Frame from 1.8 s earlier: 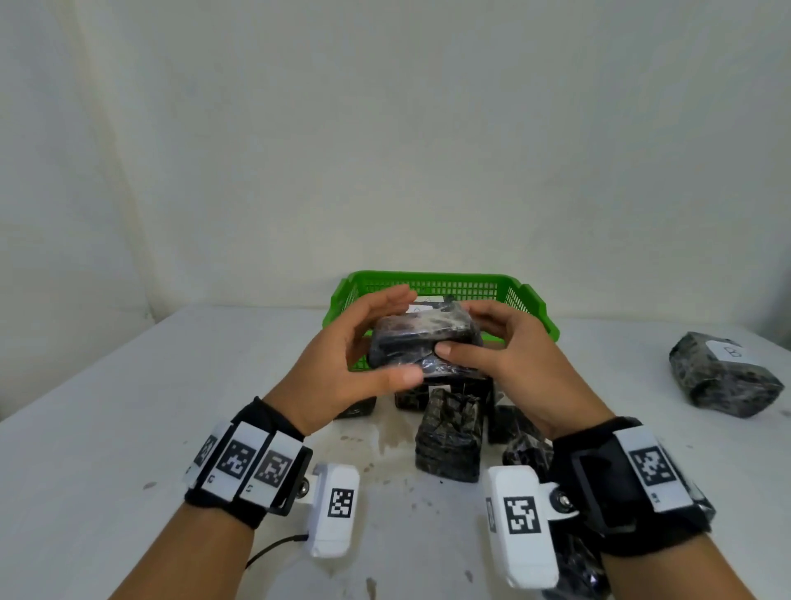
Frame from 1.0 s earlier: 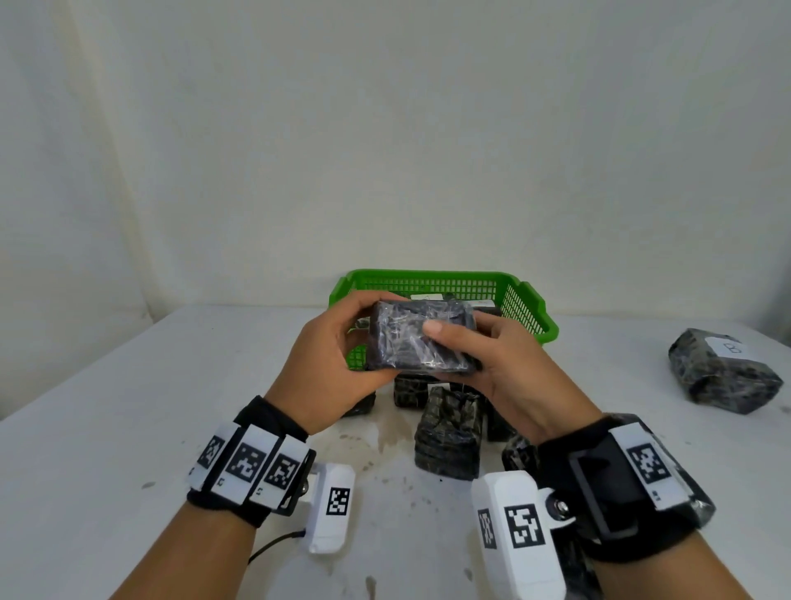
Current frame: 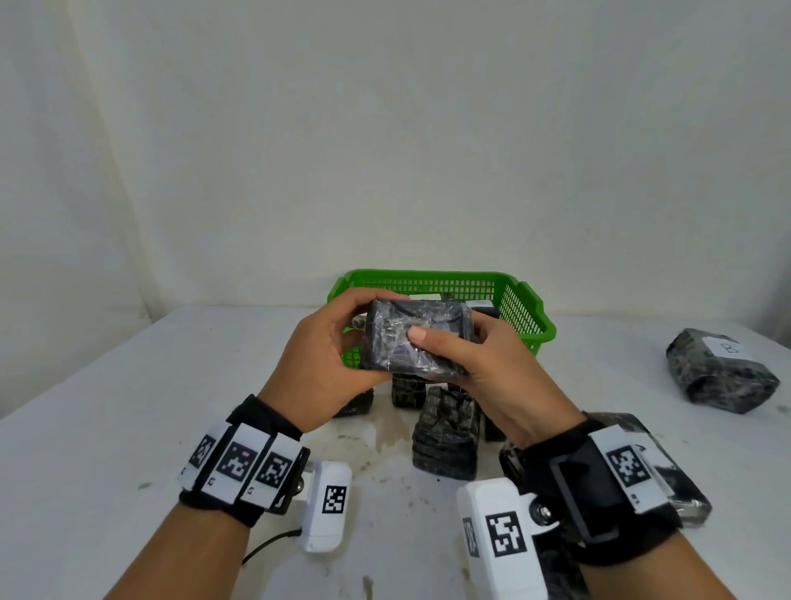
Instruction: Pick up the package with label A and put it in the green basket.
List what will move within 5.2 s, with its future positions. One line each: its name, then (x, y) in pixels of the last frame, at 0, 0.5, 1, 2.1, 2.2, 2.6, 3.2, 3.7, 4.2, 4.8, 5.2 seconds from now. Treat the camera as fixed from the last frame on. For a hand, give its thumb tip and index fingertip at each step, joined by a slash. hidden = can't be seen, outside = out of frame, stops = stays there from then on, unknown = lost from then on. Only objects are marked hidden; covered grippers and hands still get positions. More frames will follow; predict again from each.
black plastic-wrapped package with white A label: (418, 336) (419, 328) (421, 337) (418, 338) (418, 337) (421, 329) (413, 335) (406, 331) (403, 345) (405, 333) (417, 334)
left hand: (403, 371)/(400, 301) (401, 348)/(389, 284) (407, 371)/(399, 305) (408, 375)/(401, 317) (408, 374)/(401, 316) (408, 368)/(403, 289) (406, 344)/(402, 287) (389, 326)/(394, 299) (390, 327)/(403, 317) (386, 330)/(391, 295) (404, 379)/(395, 285)
right hand: (413, 335)/(418, 321) (429, 338)/(435, 298) (436, 327)/(426, 319) (432, 340)/(440, 306) (435, 344)/(440, 302) (418, 348)/(433, 292) (409, 330)/(410, 324) (411, 338)/(412, 315) (415, 332)/(413, 313) (408, 341)/(404, 314) (424, 320)/(406, 329)

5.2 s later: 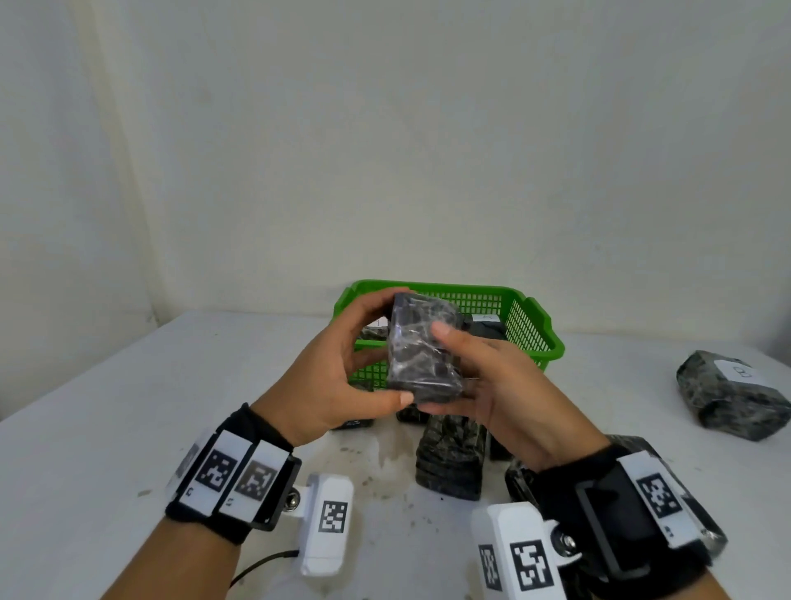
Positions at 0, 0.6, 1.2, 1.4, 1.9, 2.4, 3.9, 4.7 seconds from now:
black plastic-wrapped package with white A label: (425, 348) (425, 345) (422, 355) (417, 355) (409, 358) (410, 371) (405, 308) (376, 338)
left hand: (410, 393)/(404, 298) (411, 378)/(407, 310) (403, 357)/(401, 314) (397, 353)/(395, 308) (387, 354)/(399, 306) (384, 358)/(417, 322) (347, 292)/(339, 304) (337, 310)/(340, 316)
right hand: (433, 334)/(413, 342) (444, 320)/(417, 333) (424, 335)/(427, 322) (425, 357)/(428, 316) (427, 362)/(432, 313) (443, 330)/(415, 340) (413, 294)/(421, 304) (392, 323)/(408, 333)

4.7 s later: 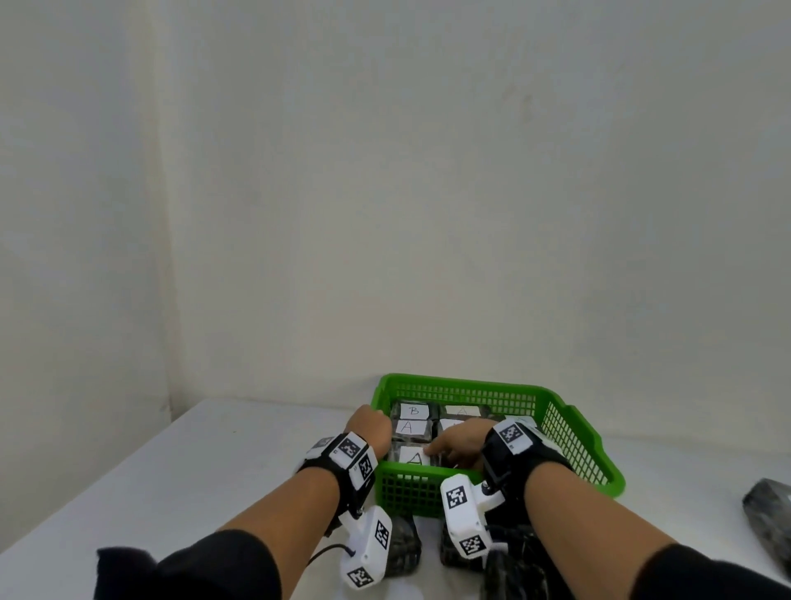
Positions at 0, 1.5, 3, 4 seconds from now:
small dark wrapped package with cream label: (399, 548) (390, 543) (470, 490) (483, 509)
left hand: (370, 417)/(371, 421) (385, 542)/(369, 467) (459, 484)/(465, 471) (468, 509)/(478, 493)
right hand: (430, 437)/(444, 444) (402, 563)/(400, 478) (478, 490)/(472, 488) (481, 515)/(483, 496)

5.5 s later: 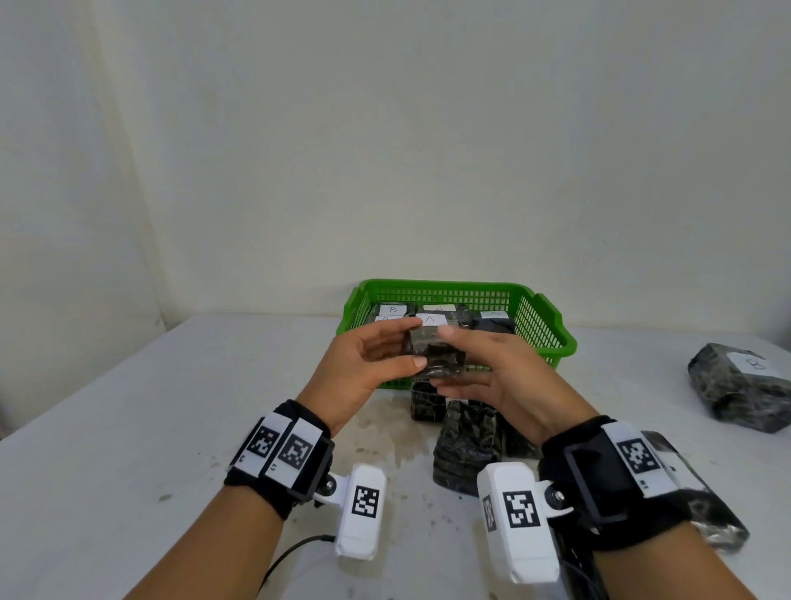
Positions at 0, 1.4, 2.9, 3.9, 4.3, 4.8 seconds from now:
right hand: (440, 332)/(430, 341) (439, 355)/(433, 348) (443, 339)/(427, 344) (438, 356)/(427, 344) (435, 357)/(426, 347) (429, 356)/(424, 345)

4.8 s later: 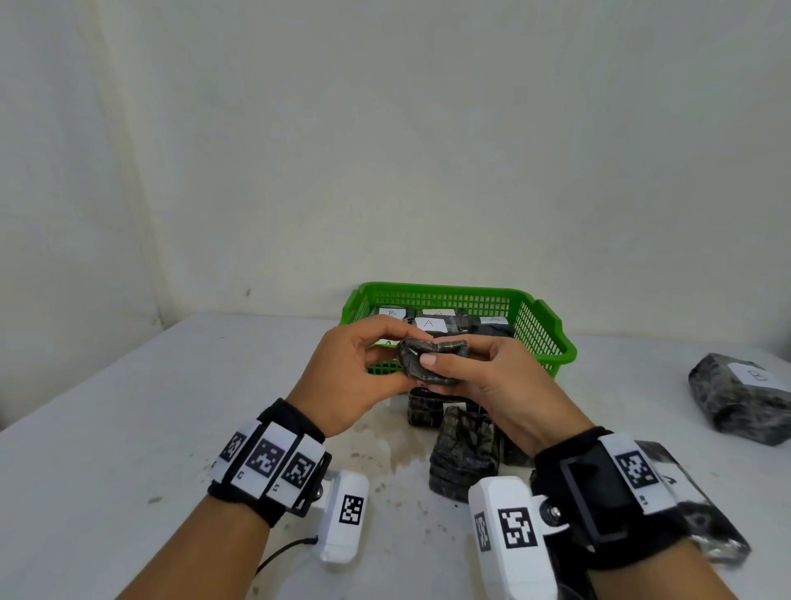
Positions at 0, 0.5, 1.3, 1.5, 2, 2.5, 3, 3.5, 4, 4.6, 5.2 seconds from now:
small dark wrapped package with cream label: (433, 361) (425, 353) (430, 352) (430, 355) (435, 360) (422, 344) (425, 353) (424, 340) (426, 350) (428, 351) (423, 347)
left hand: (422, 380)/(426, 338) (415, 376)/(421, 332) (429, 380)/(424, 320) (431, 382)/(426, 321) (433, 388)/(433, 329) (418, 373)/(417, 315) (426, 360)/(426, 327) (420, 365)/(418, 319) (423, 370)/(427, 325) (430, 376)/(430, 326) (421, 367)/(421, 324)
right hand: (427, 360)/(423, 350) (442, 355)/(434, 350) (440, 348)/(432, 344) (436, 350)/(432, 344) (423, 358)/(426, 346) (442, 339)/(430, 338) (441, 342)/(440, 305) (439, 332)/(432, 326) (432, 344)/(429, 340) (434, 348)/(424, 344) (436, 328)/(417, 336)

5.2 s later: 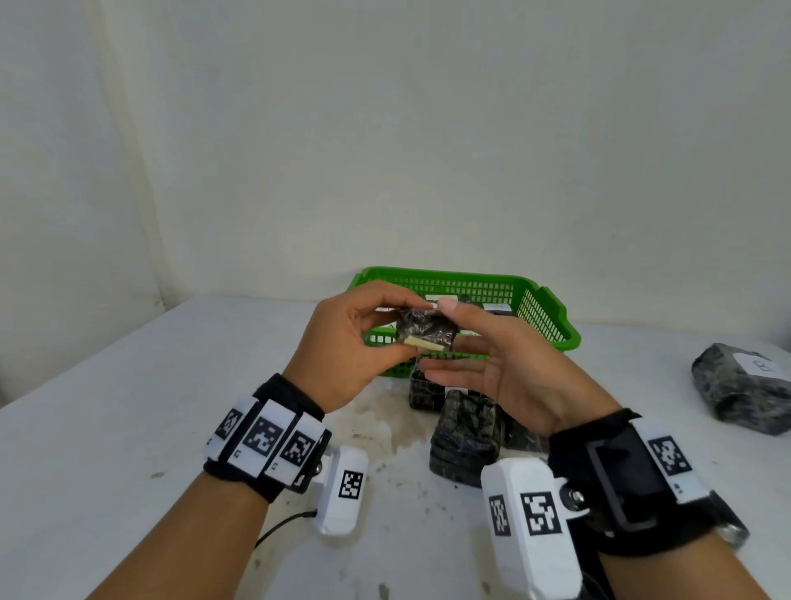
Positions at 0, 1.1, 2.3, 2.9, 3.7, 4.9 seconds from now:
small dark wrapped package with cream label: (426, 329) (433, 327) (435, 332) (434, 337) (434, 317) (482, 302)
left hand: (425, 349)/(425, 306) (439, 358)/(434, 289) (431, 358)/(434, 299) (432, 362)/(436, 303) (432, 301)/(433, 286) (377, 287)/(370, 281)
right hand: (441, 310)/(421, 319) (437, 331)/(440, 309) (451, 334)/(438, 322) (454, 321)/(446, 319) (443, 305)/(452, 301) (496, 295)/(499, 296)

